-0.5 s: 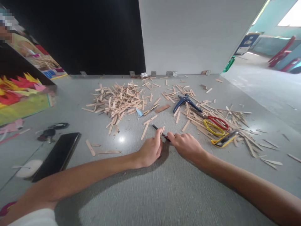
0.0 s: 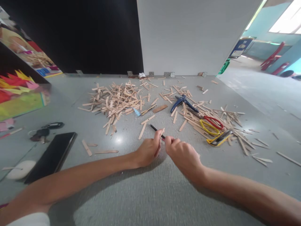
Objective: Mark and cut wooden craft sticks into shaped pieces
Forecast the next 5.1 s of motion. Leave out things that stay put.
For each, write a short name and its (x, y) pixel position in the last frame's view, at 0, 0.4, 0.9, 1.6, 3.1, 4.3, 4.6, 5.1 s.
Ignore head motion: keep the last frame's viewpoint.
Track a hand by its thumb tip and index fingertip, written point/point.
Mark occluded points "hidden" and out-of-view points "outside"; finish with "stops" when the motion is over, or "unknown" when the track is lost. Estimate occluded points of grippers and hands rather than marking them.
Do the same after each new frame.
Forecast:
wooden craft stick: (162, 132) (162, 132) (162, 132) (158, 129) (163, 129) (151, 116) (150, 117) (148, 117)
red craft knife: hidden hidden hidden (168, 136) (179, 127) (176, 130) stops
thin yellow and black tool: (148, 110) (148, 110) (148, 110) (148, 110) (148, 110) (148, 110) (149, 111) (157, 115)
left hand: (160, 141)/(163, 130) (159, 141)/(162, 130) (160, 141)/(163, 130) (158, 137)/(161, 129) (159, 138)/(162, 129) (150, 125)/(151, 126) (143, 119)/(141, 121) (145, 117)/(138, 123)
right hand: (174, 138)/(170, 140) (173, 138)/(169, 140) (171, 141)/(168, 142) (169, 137)/(168, 138) (182, 127)/(181, 130) (177, 134)/(180, 135) (177, 134)/(179, 134) (175, 126)/(172, 117)

